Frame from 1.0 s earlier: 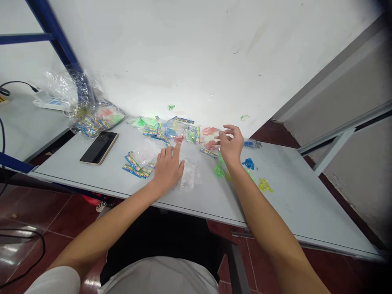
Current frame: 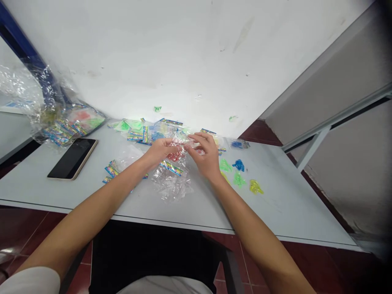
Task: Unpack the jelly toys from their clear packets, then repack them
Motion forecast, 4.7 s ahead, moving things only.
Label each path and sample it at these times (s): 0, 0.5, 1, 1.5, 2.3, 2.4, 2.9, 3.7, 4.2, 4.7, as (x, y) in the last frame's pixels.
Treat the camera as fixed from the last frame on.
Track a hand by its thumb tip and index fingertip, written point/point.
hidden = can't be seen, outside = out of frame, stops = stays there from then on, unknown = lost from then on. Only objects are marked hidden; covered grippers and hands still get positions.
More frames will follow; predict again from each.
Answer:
red jelly toy: (175, 154) (178, 160) (177, 147) (178, 143) (185, 142) (182, 144) (188, 150) (175, 147) (177, 151) (180, 153)
small clear plastic wrapper: (177, 152) (180, 156) (184, 146) (181, 144) (186, 143) (183, 144) (188, 150) (182, 147) (181, 150) (181, 151)
clear packet with colorful header: (174, 159) (176, 164) (174, 151) (170, 149) (129, 159) stops
left hand: (185, 147)/(184, 147) (189, 155)/(187, 156) (183, 141)/(181, 143) (178, 136)/(180, 138) (135, 146)/(127, 130) (156, 141)/(153, 129) (192, 150)/(192, 149) (179, 142)/(182, 143) (181, 144)/(183, 145) (187, 144)/(187, 150)
right hand: (188, 145)/(187, 138) (190, 143)/(185, 144) (200, 138)/(197, 136) (193, 141)/(188, 141) (196, 140)/(193, 141) (194, 141)/(191, 142) (191, 143)/(192, 151) (192, 145)/(196, 143) (192, 147)/(184, 146) (187, 148)/(185, 144)

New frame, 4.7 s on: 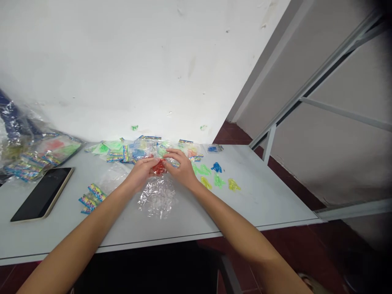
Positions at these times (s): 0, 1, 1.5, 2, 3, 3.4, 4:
red jelly toy: (159, 167) (153, 167) (154, 166) (202, 164) (229, 171) stops
small clear plastic wrapper: (160, 165) (154, 165) (152, 164) (158, 162) (160, 172) (155, 164) (154, 163)
left hand: (163, 158)/(165, 163) (156, 156)/(157, 158) (152, 152)/(156, 153) (159, 156)/(159, 152) (160, 157)/(160, 159) (154, 153)/(155, 155) (155, 155)/(157, 158)
right hand: (164, 161)/(163, 158) (160, 171)/(155, 171) (160, 165)/(157, 164) (209, 161)/(207, 159) (230, 167)/(229, 162) (187, 156)/(186, 155) (198, 160)/(198, 166)

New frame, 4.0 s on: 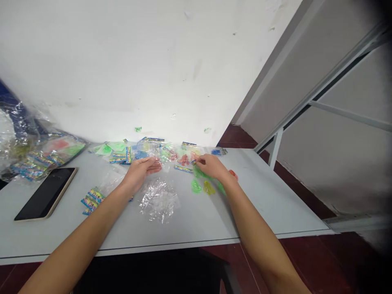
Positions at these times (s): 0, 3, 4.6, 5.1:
green jelly toy: (197, 171) (197, 171) (197, 171) (190, 163)
right hand: (201, 164)/(202, 170) (200, 155)/(200, 156) (196, 164)/(199, 167) (191, 156)/(193, 158)

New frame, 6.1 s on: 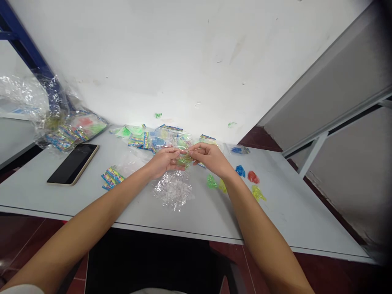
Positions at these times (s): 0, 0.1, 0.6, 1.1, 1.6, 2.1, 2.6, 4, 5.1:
green jelly toy: (186, 160) (185, 160) (185, 158) (183, 152) (181, 152) (178, 150) (177, 152) (181, 150) (179, 154)
small clear plastic wrapper: (182, 158) (181, 159) (182, 158) (183, 153) (182, 153) (178, 148) (177, 151) (181, 149) (180, 154)
clear packet with colorful header: (124, 166) (124, 166) (124, 166) (124, 166) (124, 166) (124, 166) (124, 166) (129, 167) (152, 153)
left hand: (181, 152)/(186, 153) (181, 152)/(186, 154) (188, 158)/(186, 152) (182, 154)/(179, 150) (183, 151)/(182, 152) (173, 138)/(174, 147) (176, 143)/(177, 149) (129, 152)/(128, 143) (162, 133)/(161, 133)

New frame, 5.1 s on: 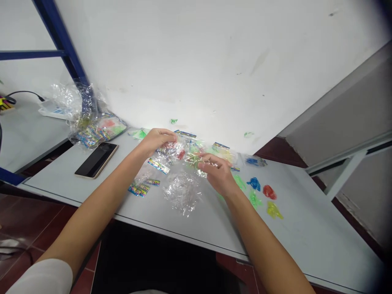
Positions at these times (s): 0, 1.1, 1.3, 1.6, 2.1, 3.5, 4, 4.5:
green jelly toy: (193, 160) (187, 164) (187, 163) (187, 161) (184, 164) (199, 157) (200, 154) (197, 157)
small clear plastic wrapper: (194, 160) (189, 161) (189, 160) (189, 159) (185, 162) (199, 158) (200, 155) (198, 158)
clear packet with colorful header: (167, 157) (180, 170) (179, 170) (177, 167) (173, 168) (191, 161) (193, 155) (193, 159)
left hand: (178, 139)/(177, 139) (192, 158)/(195, 151) (190, 160)/(194, 153) (189, 158)/(186, 156) (190, 159)/(185, 163) (196, 175)/(202, 150) (187, 162)/(193, 141) (191, 167)/(198, 144)
right hand: (198, 163)/(201, 168) (192, 165)/(191, 167) (192, 164)/(191, 166) (192, 162)/(188, 164) (190, 165)/(186, 166) (205, 156)/(206, 160) (209, 154)/(209, 157) (198, 158)/(198, 166)

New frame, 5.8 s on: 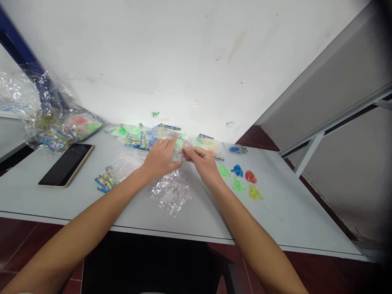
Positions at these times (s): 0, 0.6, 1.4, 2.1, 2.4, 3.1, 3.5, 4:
green jelly toy: (178, 150) (176, 156) (172, 157) (179, 148) (174, 148) (182, 141) stops
small clear plastic wrapper: (179, 151) (177, 155) (173, 155) (181, 148) (175, 148) (183, 142) stops
clear packet with colorful header: (175, 154) (172, 163) (170, 163) (176, 153) (170, 151) (180, 142) stops
left hand: (182, 160)/(179, 134) (181, 144)/(179, 150) (180, 142)/(175, 148) (175, 144)/(173, 145) (168, 138)/(166, 141) (133, 153)/(129, 158) (125, 164)/(118, 163) (139, 148)/(135, 152)
right hand: (185, 148)/(181, 152) (188, 148)/(191, 137) (185, 151)/(182, 148) (194, 144)/(194, 142) (188, 151)/(185, 150) (196, 149)/(195, 142) (191, 152)/(189, 146) (191, 151)/(186, 146)

